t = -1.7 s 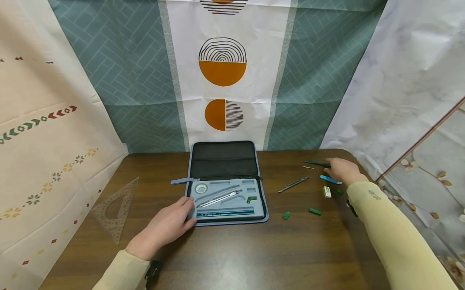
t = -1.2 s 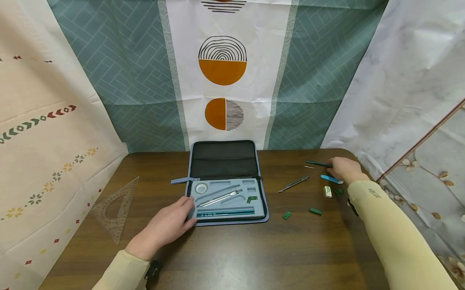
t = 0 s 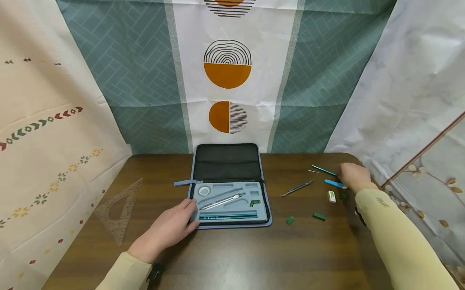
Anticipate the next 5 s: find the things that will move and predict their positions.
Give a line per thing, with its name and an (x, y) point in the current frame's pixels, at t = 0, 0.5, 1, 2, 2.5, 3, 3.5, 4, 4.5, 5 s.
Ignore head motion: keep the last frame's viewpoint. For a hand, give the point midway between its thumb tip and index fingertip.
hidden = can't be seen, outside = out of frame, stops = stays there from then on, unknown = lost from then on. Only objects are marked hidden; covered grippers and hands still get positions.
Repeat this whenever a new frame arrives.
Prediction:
green pencil: (326, 172) (325, 168) (309, 167) (261, 183) (241, 202) (227, 210) stops
right hand: (339, 177) (336, 175) (319, 174) (272, 188) (251, 204) (236, 211) (231, 213) stops

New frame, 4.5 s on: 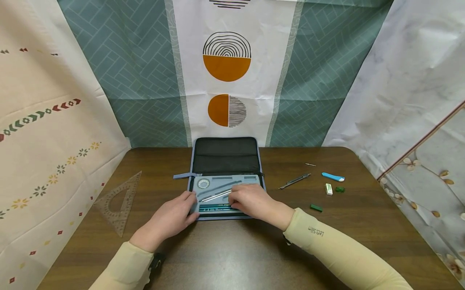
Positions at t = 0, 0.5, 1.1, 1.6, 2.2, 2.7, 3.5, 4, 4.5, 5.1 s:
slim silver drafting compass: (296, 180) (296, 180) (296, 180) (296, 180) (296, 180) (296, 180) (295, 182) (293, 177) (293, 177) (289, 170)
right hand: (230, 207) (232, 207) (266, 183) (289, 174) (307, 166) (307, 167) (297, 180) (300, 181) (302, 180) (298, 174)

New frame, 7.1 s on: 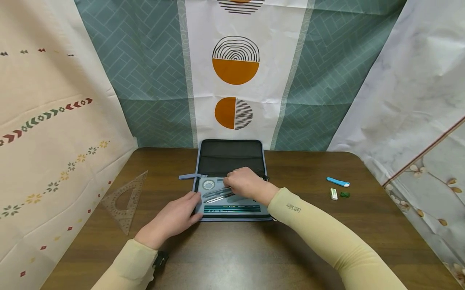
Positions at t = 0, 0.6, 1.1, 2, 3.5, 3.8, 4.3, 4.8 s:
right hand: (227, 187) (225, 188) (228, 189) (214, 194) stops

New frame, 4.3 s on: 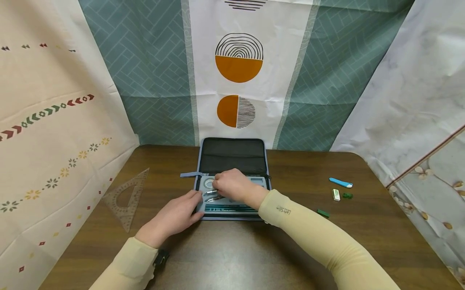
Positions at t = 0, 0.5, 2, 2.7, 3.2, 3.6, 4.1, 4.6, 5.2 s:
slim silver drafting compass: (214, 192) (214, 192) (226, 189) stops
small green plastic piece: hidden hidden (295, 215) (295, 215) (295, 215) (294, 215) (294, 214) (289, 200) (265, 186)
right hand: (215, 190) (215, 194) (291, 182) (294, 204) (293, 217) (294, 218) (294, 216) (289, 202) (265, 189)

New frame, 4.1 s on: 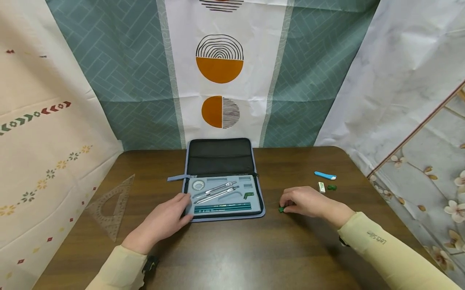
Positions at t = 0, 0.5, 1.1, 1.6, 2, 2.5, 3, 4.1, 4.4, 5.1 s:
small green plastic piece: (282, 209) (276, 196) (252, 184) (235, 177) (220, 178) (213, 179) stops
right hand: (282, 211) (276, 198) (252, 187) (235, 180) (220, 180) (212, 180) (209, 180) (208, 183) (208, 182) (228, 174)

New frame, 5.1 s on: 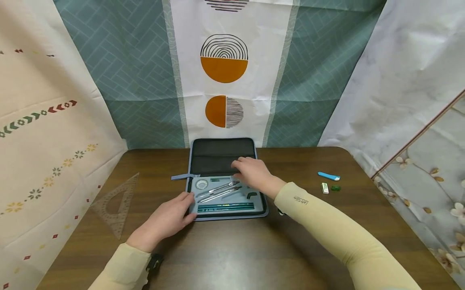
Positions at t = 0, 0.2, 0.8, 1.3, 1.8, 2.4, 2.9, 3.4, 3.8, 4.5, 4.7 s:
right hand: (231, 173) (241, 173) (270, 169) (297, 173) (319, 173) (329, 178) (330, 179) (331, 181) (330, 181) (334, 180) (334, 179)

